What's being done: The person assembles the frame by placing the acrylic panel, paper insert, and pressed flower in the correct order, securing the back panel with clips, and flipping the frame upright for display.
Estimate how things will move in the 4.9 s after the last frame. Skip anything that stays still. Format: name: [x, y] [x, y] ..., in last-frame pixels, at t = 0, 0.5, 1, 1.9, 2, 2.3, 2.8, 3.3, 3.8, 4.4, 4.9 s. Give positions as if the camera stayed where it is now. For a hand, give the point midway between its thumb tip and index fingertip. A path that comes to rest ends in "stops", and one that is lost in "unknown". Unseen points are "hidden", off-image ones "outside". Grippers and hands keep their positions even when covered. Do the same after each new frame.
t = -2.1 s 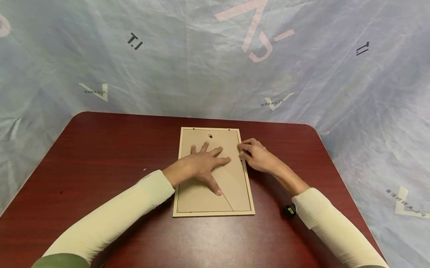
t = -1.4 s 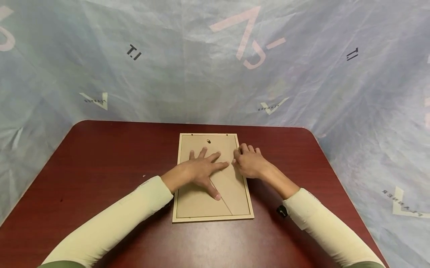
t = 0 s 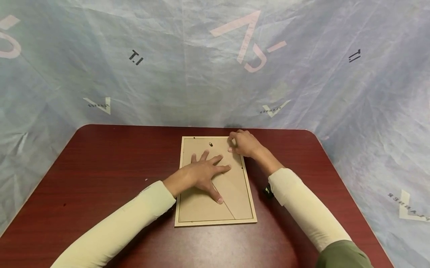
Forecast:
right hand: [229, 145] [229, 149] [229, 150] [229, 149] [229, 149] [230, 150] [230, 150] [229, 148] [234, 167] [238, 197] [237, 195]

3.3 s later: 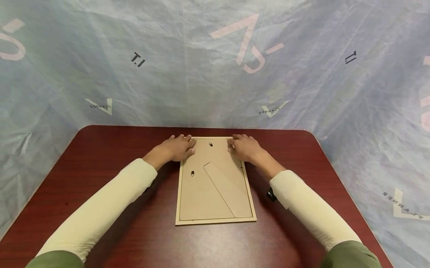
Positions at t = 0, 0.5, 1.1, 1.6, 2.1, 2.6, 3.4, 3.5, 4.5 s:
left hand: [195, 145] [190, 169] [193, 204] [195, 209] stops
right hand: [228, 148] [234, 166] [237, 196] stops

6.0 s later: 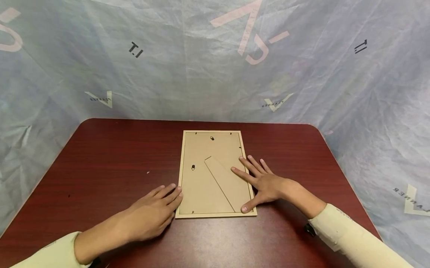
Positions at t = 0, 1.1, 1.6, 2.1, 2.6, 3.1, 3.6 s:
left hand: [180, 204] [187, 153] stops

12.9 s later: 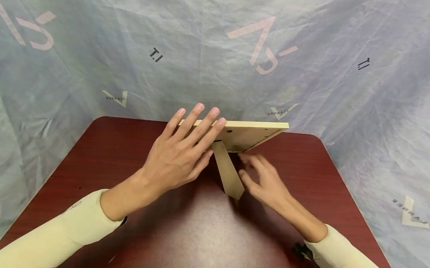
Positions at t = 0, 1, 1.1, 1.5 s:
left hand: [216, 135] [198, 129] [199, 130] [208, 141]
right hand: [240, 163] [261, 124] [262, 123] [265, 111]

